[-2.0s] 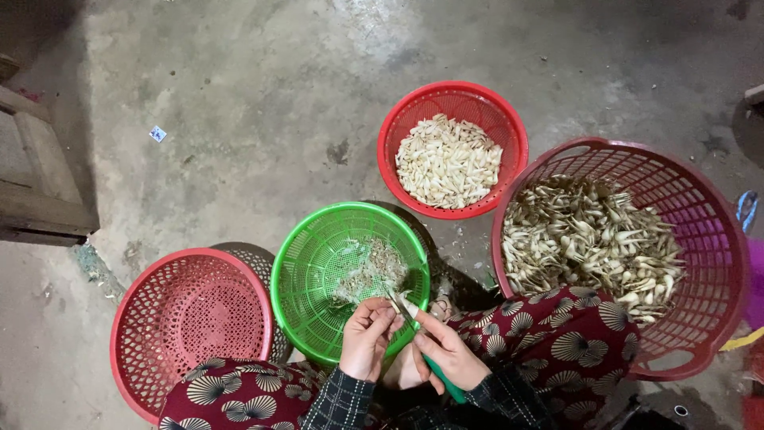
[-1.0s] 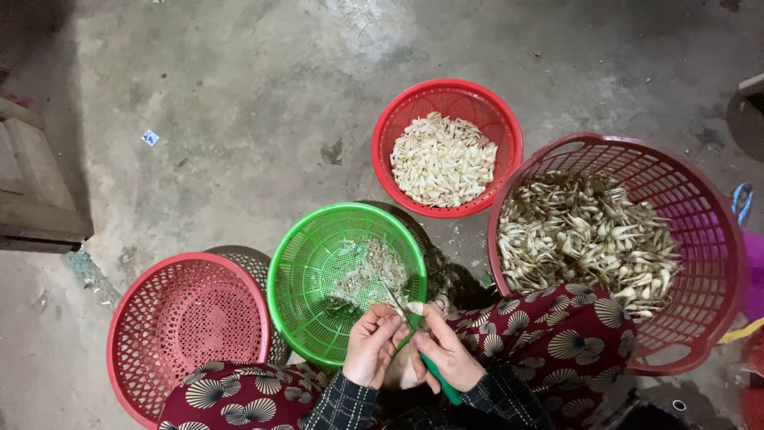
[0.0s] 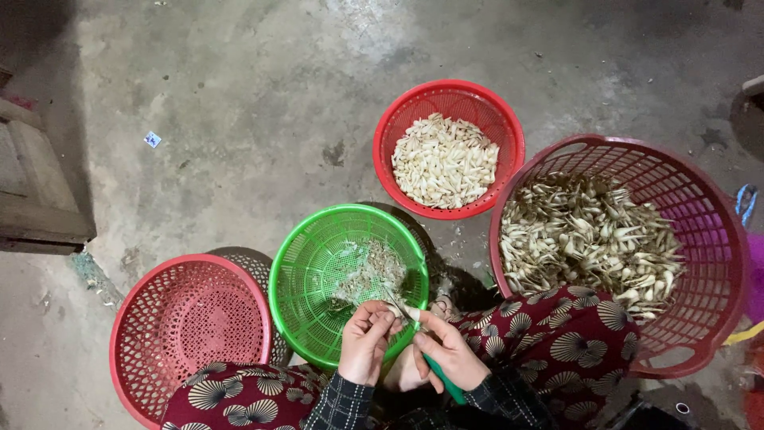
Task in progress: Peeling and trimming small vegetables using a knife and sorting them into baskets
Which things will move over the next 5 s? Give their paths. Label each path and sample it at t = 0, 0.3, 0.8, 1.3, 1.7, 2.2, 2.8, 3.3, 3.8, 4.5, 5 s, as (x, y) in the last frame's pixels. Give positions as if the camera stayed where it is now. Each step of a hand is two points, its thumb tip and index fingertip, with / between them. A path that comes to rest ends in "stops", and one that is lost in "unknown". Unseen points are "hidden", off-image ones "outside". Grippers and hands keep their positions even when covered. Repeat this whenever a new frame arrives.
green-handled knife: (421, 346) (425, 346) (423, 346) (423, 347) (419, 347) (420, 345) (424, 349) (422, 348) (426, 348) (425, 349) (437, 345)
right hand: (418, 335)/(404, 311) (422, 334)/(406, 315) (419, 338)/(403, 316) (418, 339)/(401, 317) (415, 340)/(403, 313) (415, 340)/(405, 314) (416, 345)/(406, 306) (417, 345)/(406, 313) (423, 339)/(412, 306) (419, 339)/(406, 312) (429, 323)/(423, 290)

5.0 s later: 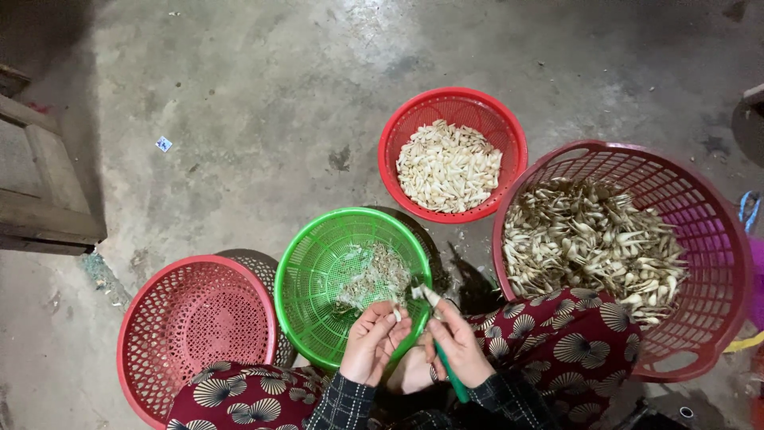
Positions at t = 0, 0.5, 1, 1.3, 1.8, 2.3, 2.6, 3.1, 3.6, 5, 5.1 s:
green-handled knife: (439, 346) (421, 348) (423, 348) (429, 350) (426, 342) (454, 353) (444, 330) (420, 299) (411, 326) (423, 326) (418, 330)
small white shallot bulb: (396, 314) (391, 308) (392, 309) (393, 310) (392, 308) (405, 229) hidden hidden hidden hidden hidden
left hand: (392, 318)/(397, 305) (387, 316)/(386, 306) (392, 318)/(390, 306) (393, 318)/(393, 306) (396, 324)/(394, 317) (410, 244)/(406, 227) (380, 317)/(377, 314) (389, 316)/(382, 308) (370, 288)/(378, 268) (379, 296)/(376, 286) (379, 297)/(374, 287)
right hand: (432, 324)/(426, 292) (416, 343)/(407, 308) (418, 343)/(409, 303) (423, 336)/(411, 302) (422, 341)/(411, 306) (445, 325)/(443, 294) (433, 324)/(423, 282) (406, 293)/(404, 262) (404, 331)/(395, 286) (415, 311)/(402, 284) (407, 323)/(395, 282)

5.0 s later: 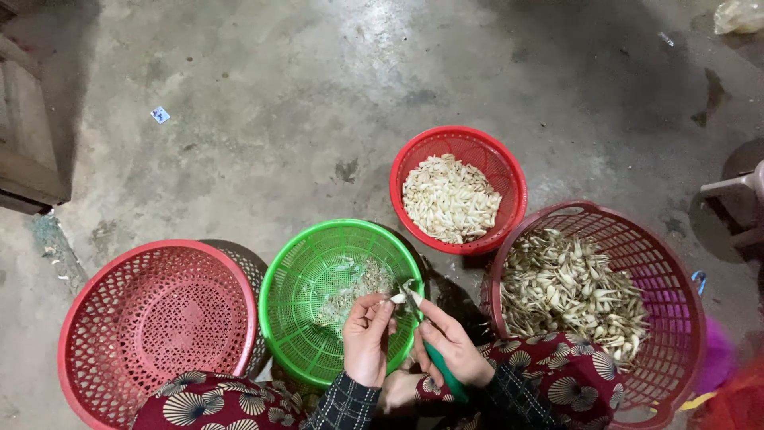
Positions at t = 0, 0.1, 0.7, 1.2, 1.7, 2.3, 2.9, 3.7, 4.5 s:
right hand: (425, 328)/(411, 300) (418, 338)/(407, 297) (420, 330)/(410, 297) (422, 329)/(408, 299) (426, 315)/(415, 291) (412, 344)/(416, 285) (433, 323)/(419, 295) (423, 334)/(408, 302) (431, 318)/(421, 290)

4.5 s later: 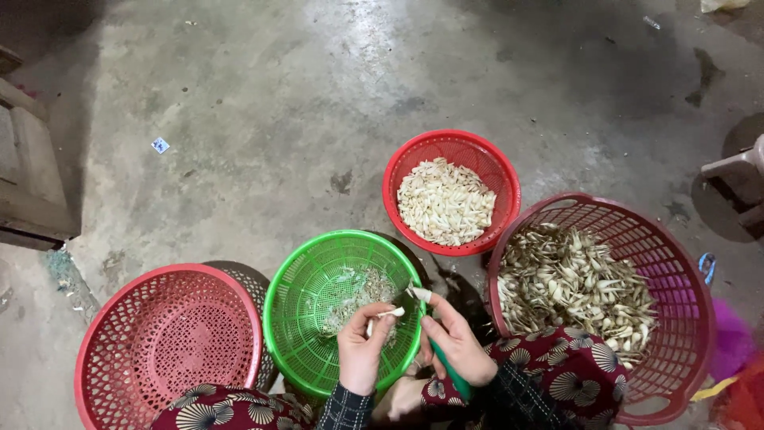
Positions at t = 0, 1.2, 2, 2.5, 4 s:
green-handled knife: (436, 344) (418, 345) (421, 341) (419, 345) (427, 351)
right hand: (426, 321)/(415, 293) (409, 345)/(415, 286) (413, 339)/(402, 308) (412, 343)/(409, 293) (418, 341)/(409, 304)

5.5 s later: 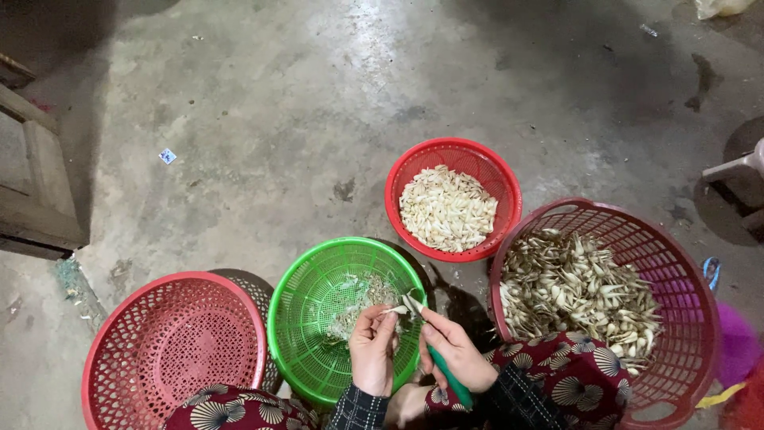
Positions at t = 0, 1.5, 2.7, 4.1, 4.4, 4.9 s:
green-handled knife: (433, 352) (432, 353) (434, 356) (440, 378) (430, 375) (441, 372)
left hand: (392, 318)/(390, 307) (388, 317)/(391, 307) (401, 331)/(397, 329) (395, 321)/(402, 308) (391, 325)/(392, 310) (397, 329)/(398, 318)
right hand: (426, 330)/(412, 308) (426, 336)/(412, 312) (427, 354)/(415, 316) (430, 359)/(418, 326) (422, 361)/(413, 319) (436, 351)/(421, 324)

